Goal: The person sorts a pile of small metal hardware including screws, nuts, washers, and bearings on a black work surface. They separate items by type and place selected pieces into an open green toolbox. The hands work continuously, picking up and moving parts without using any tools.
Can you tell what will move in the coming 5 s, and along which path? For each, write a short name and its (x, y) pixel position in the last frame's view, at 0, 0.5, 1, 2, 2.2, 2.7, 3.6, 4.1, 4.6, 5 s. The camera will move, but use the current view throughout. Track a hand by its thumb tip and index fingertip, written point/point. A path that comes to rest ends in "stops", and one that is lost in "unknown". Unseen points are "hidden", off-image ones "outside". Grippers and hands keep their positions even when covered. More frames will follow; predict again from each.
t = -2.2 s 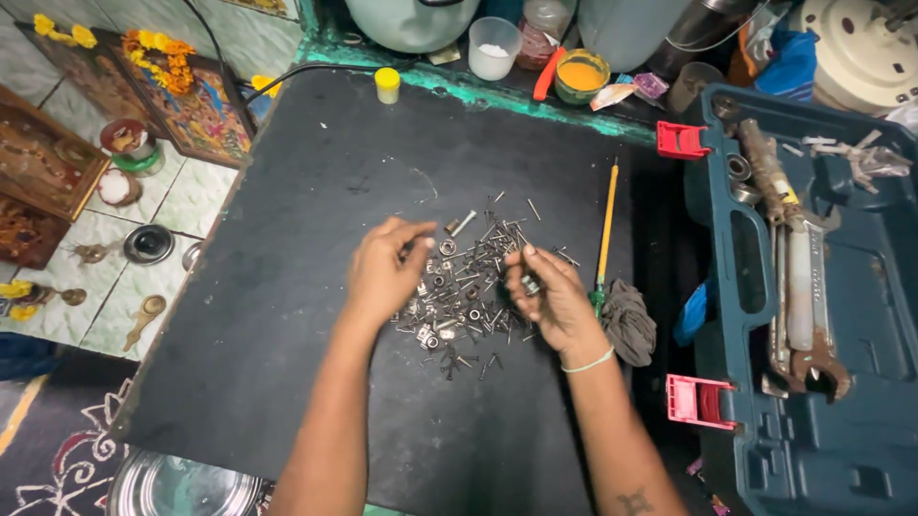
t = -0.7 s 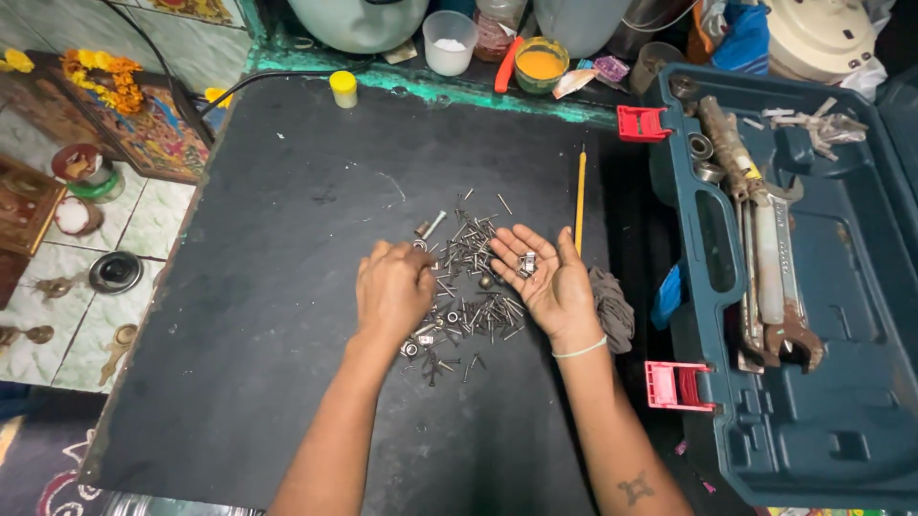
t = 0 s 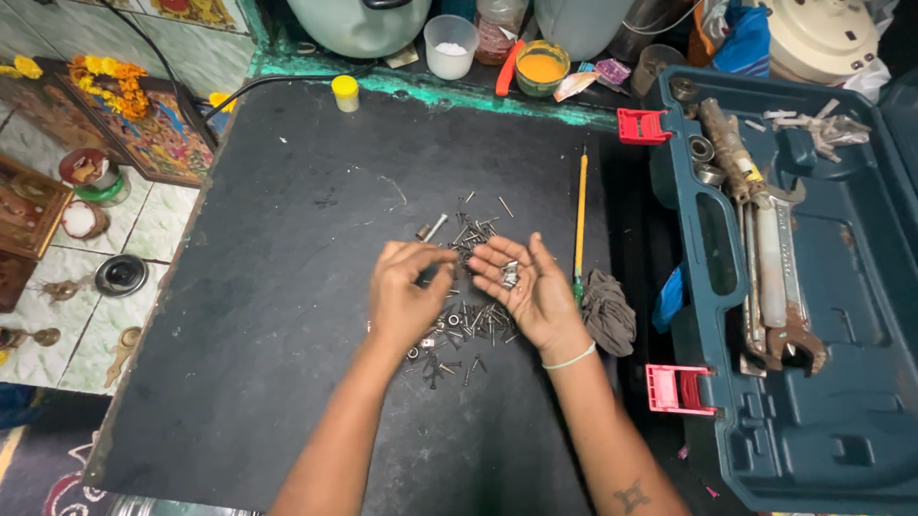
handful of small metal clips: (511, 274) (513, 283) (516, 278) (524, 270) (524, 274) (467, 302) hidden hidden (487, 262) (487, 263)
left hand: (446, 268)/(450, 256) (413, 260)/(418, 247) (382, 266)/(385, 253) (351, 235)/(358, 230) (378, 252)/(390, 243) (364, 240)/(376, 235) (405, 286)/(403, 276) (351, 233)/(363, 235) (395, 292)/(388, 288) (382, 249)/(387, 251)
right hand: (538, 234)/(492, 242) (501, 254)/(488, 255) (454, 309)/(456, 290) (529, 235)/(509, 246) (522, 238)/(505, 251) (431, 299)/(426, 280) (415, 271)/(408, 261) (424, 268)/(427, 255) (451, 260)/(455, 257) (458, 260)/(454, 263)

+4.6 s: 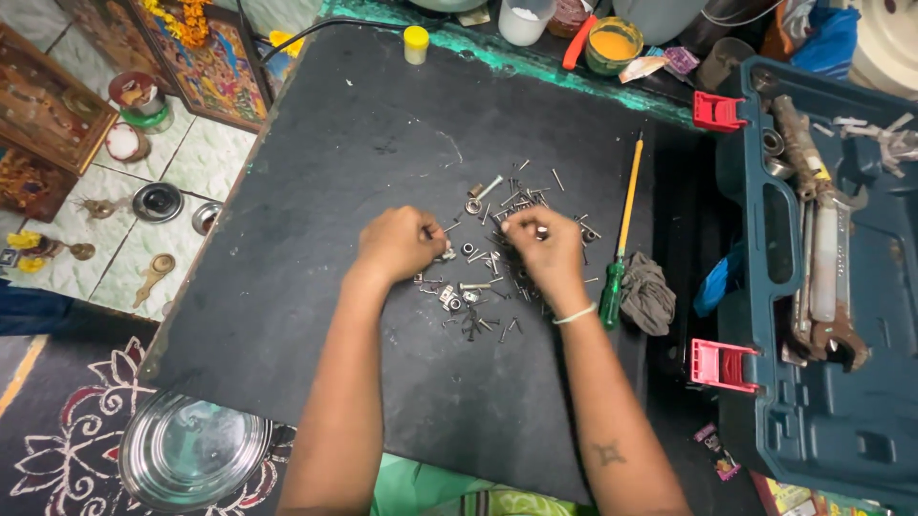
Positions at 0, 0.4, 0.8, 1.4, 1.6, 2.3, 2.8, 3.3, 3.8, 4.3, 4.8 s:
handful of small metal clips: (541, 232) (541, 232) (542, 233) (542, 233) (545, 239) (559, 234) (563, 237) (527, 251) (425, 212) (378, 197) (384, 197)
left hand: (447, 247)/(439, 242) (443, 202)/(447, 205) (429, 186)/(439, 196) (453, 253)/(447, 238) (451, 255)/(445, 239) (458, 198)/(458, 195) (460, 189)/(492, 191) (506, 219)/(534, 243) (421, 164)/(432, 198) (363, 157)/(385, 163) (379, 159)/(390, 146)
right hand: (506, 225)/(509, 222) (516, 224)/(511, 226) (464, 252)/(463, 246) (557, 204)/(538, 211) (508, 232)/(507, 236) (529, 227)/(528, 229) (592, 209)/(565, 207) (599, 219)/(544, 223) (502, 245)/(499, 237) (504, 262)/(502, 246) (429, 291)/(436, 277)

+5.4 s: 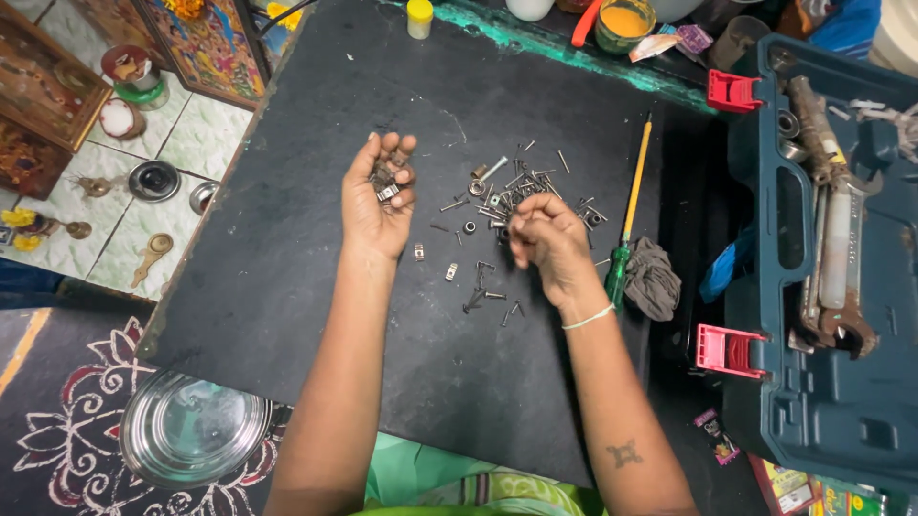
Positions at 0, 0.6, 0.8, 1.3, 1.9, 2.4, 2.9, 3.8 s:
handful of small metal clips: (384, 183) (391, 223) (393, 227) (406, 202) (431, 212) (451, 221) (503, 253) (407, 183)
left hand: (374, 137)/(391, 142) (416, 252)/(404, 238) (419, 252)/(408, 241) (415, 175)/(418, 178) (462, 279)/(455, 262) (470, 191)/(474, 193) (508, 205)/(532, 239) (390, 135)/(417, 158)
right hand: (515, 225)/(516, 217) (494, 256)/(500, 254) (492, 263)/(498, 259) (502, 257)/(501, 253) (495, 290)/(507, 281) (553, 237)/(555, 235) (567, 214)/(548, 203) (525, 242)/(529, 232)

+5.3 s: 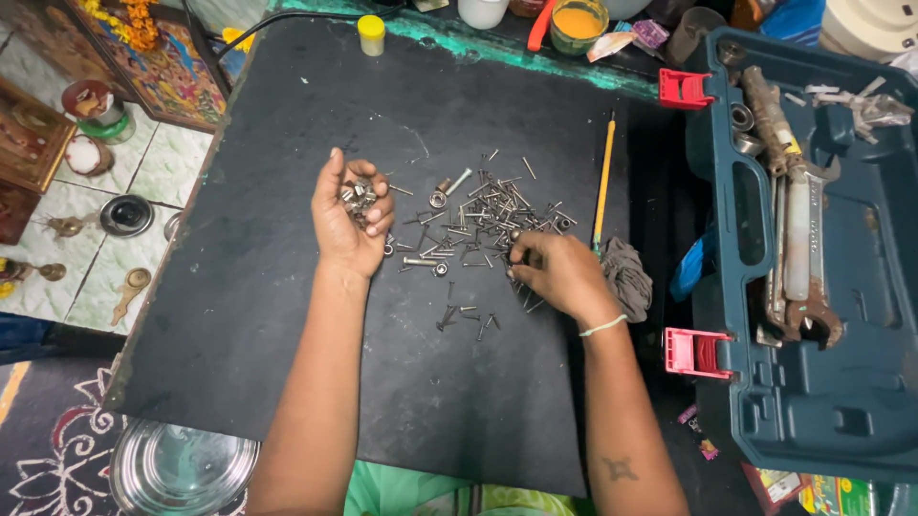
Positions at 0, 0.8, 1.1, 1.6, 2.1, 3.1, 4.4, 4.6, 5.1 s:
handful of small metal clips: (359, 199) (429, 227) (339, 199) (342, 200) (320, 192) (389, 197) (365, 186) (369, 186) (354, 185)
pile of nails and screws: (495, 222) (495, 222) (499, 223) (464, 249) (464, 249) (464, 249) (464, 249) (485, 239) (478, 244)
left hand: (332, 151)/(369, 172) (429, 186)/(440, 209) (324, 159)/(343, 177) (329, 157)/(345, 177) (296, 152)/(319, 170) (367, 143)/(406, 177) (374, 156)/(372, 153) (376, 156)/(374, 155) (346, 144)/(355, 155)
right hand: (513, 274)/(520, 262) (544, 229)/(542, 211) (468, 264)/(467, 240) (551, 218)/(551, 208) (490, 246)/(485, 231) (427, 157)/(421, 138) (482, 241)/(475, 230) (429, 282)/(422, 263) (508, 227)/(509, 206)

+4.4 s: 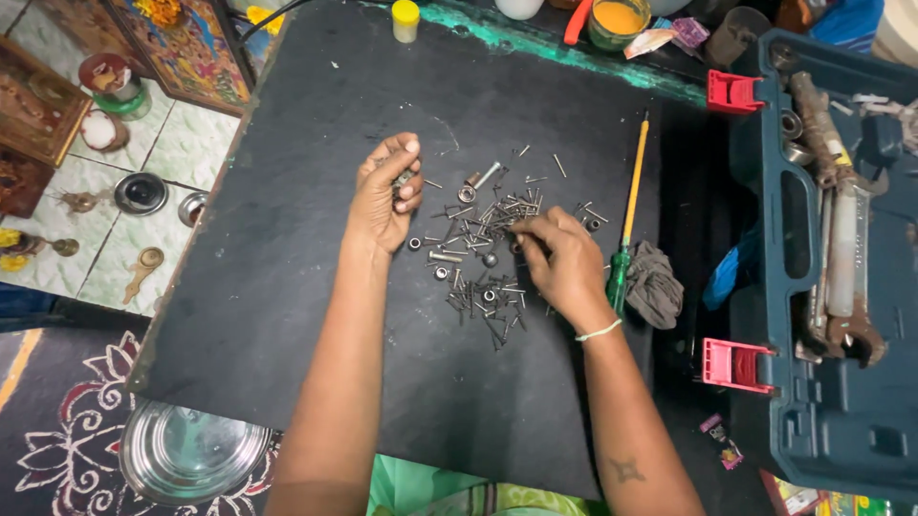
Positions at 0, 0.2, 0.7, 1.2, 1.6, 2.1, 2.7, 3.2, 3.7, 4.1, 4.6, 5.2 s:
handful of small metal clips: (402, 179) (406, 179) (389, 177) (387, 177) (395, 179) (463, 218) (466, 220) (469, 222) (505, 242) (470, 219) (425, 199) (367, 175)
pile of nails and screws: (492, 251) (523, 240) (513, 244) (522, 243) (543, 265) (543, 265) (543, 265) (543, 265) (543, 265) (543, 265) (538, 262) (508, 259)
left hand: (414, 148)/(410, 145) (415, 148)/(412, 148) (385, 134)/(392, 147) (373, 129)/(387, 148) (393, 135)/(399, 147) (480, 188)/(489, 183) (485, 184)/(498, 191) (485, 181)/(500, 194) (517, 193)/(536, 232) (478, 177)/(486, 210) (421, 151)/(434, 179) (349, 127)/(369, 154)
right hand: (519, 241)/(512, 230) (464, 281)/(458, 261) (545, 228)/(546, 206) (461, 278)/(468, 222) (523, 272)/(521, 255) (519, 282)/(522, 269) (530, 269)/(534, 261) (526, 280)/(523, 270) (558, 235)/(567, 231) (583, 239)/(579, 224) (511, 258)/(506, 243) (552, 227)/(548, 197)

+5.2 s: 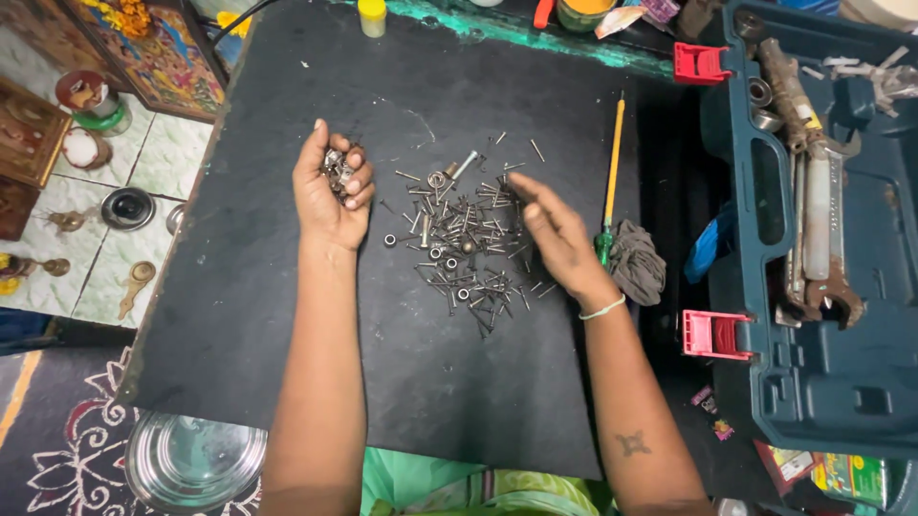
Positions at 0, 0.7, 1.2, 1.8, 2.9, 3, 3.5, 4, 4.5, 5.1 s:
handful of small metal clips: (337, 171) (315, 165) (319, 165) (324, 171) (350, 174) (361, 172) (421, 194) (318, 166) (300, 169) (306, 171)
pile of nails and screws: (473, 244) (447, 238) (447, 224) (438, 260) (403, 234) (403, 234) (403, 234) (403, 234) (455, 222) (445, 216)
round ball bearing: (436, 179) (436, 179) (436, 179) (436, 179) (436, 179) (436, 179) (403, 216) (363, 262) stops
small steel ring bearing: (390, 239) (390, 239) (373, 268) (363, 299) (363, 299) (363, 299) (370, 287) (377, 276) (385, 264) (378, 268)
left hand: (314, 124)/(337, 149) (288, 122)/(313, 145) (292, 121)/(316, 142) (298, 124)/(322, 147) (334, 122)/(358, 149) (348, 123)/(372, 152) (417, 138)/(440, 174) (300, 116)/(330, 145) (277, 119)/(306, 146) (286, 122)/(312, 147)
right hand: (528, 210)/(524, 180) (476, 158)/(507, 121) (372, 292)/(377, 225) (441, 295)/(436, 231) (454, 229)/(456, 209) (451, 228)/(455, 212) (449, 183)/(434, 155) (363, 336)/(343, 295) (396, 271)/(396, 205) (460, 241)/(472, 185)

